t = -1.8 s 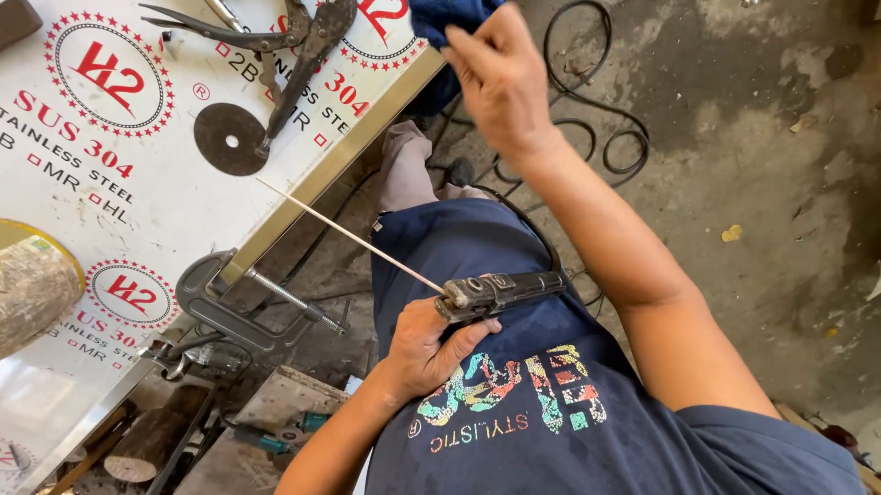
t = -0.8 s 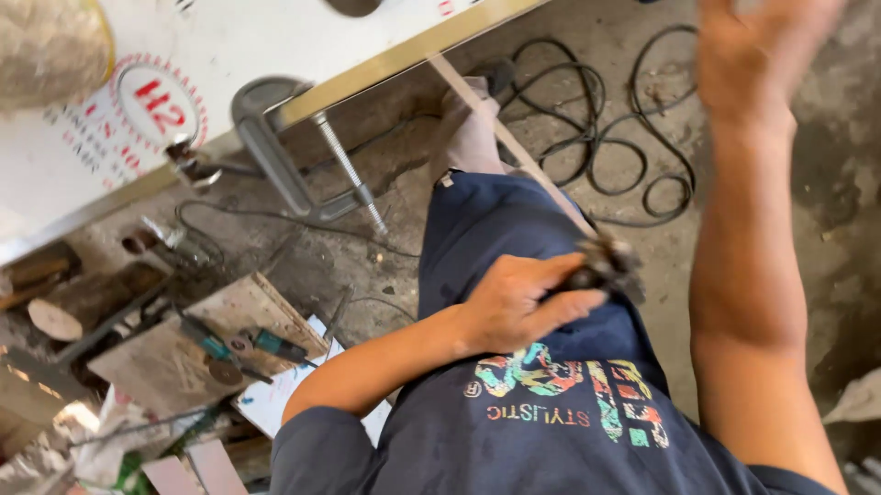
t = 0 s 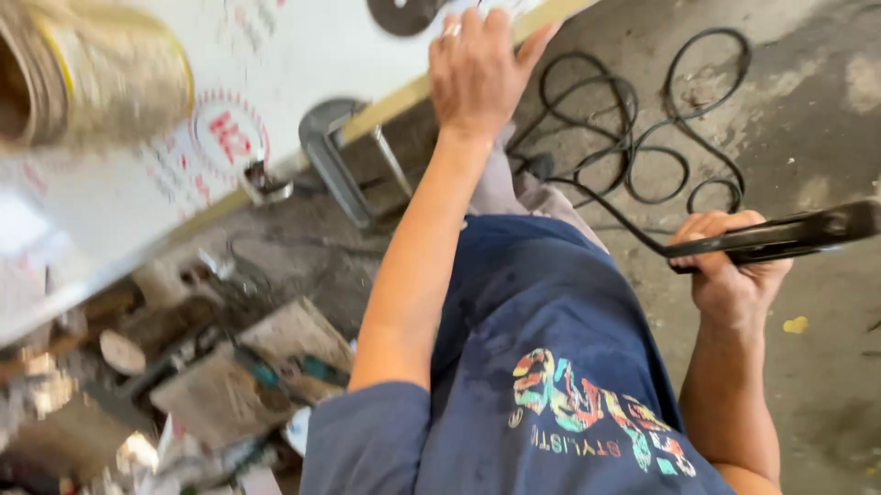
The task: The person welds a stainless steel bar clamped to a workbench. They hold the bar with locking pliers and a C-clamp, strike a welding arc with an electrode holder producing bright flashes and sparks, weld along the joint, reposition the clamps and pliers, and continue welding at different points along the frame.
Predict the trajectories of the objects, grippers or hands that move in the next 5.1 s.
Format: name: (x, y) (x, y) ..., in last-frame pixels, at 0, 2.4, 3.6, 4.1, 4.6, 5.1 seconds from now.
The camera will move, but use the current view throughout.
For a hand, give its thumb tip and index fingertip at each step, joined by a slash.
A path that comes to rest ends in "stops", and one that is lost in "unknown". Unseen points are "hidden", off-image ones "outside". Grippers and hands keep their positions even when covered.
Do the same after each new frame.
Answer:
electrode holder with welding rod: (785, 237) (651, 211) (635, 232) (653, 221) (638, 226) (612, 232)
right hand: (697, 238)/(703, 243) (608, 235)/(686, 213) (598, 254)/(671, 213) (612, 241)/(687, 200) (604, 250)/(668, 203) (585, 260)/(643, 213)

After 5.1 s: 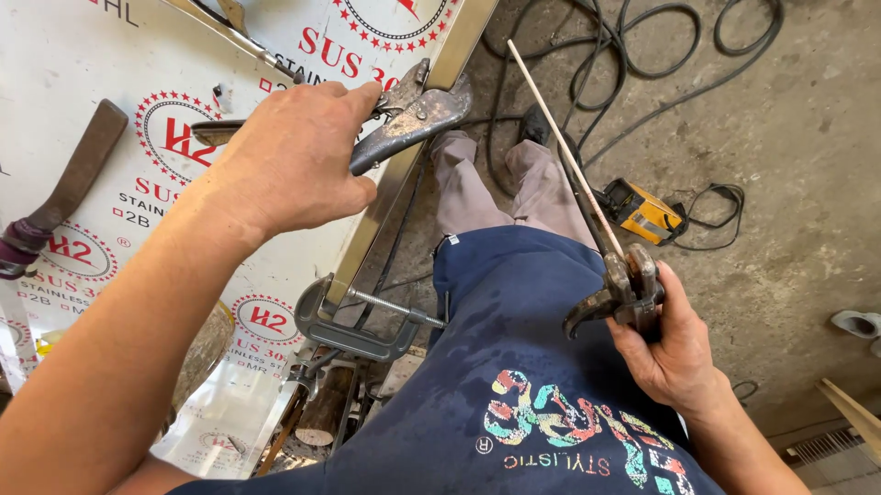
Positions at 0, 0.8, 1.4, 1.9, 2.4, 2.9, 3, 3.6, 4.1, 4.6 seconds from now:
electrode holder with welding rod: (633, 292) (628, 290) (618, 285) (607, 285) stops
dark steel locking pliers: (372, 138) (392, 113) (398, 120) (403, 115) stops
left hand: (360, 185)/(362, 108) (373, 161)/(392, 55) (369, 158)/(377, 72) (365, 150)/(379, 62) stops
right hand: (615, 326)/(660, 266) (612, 321)/(653, 262) (600, 310)/(644, 253) (588, 310)/(628, 254) stops

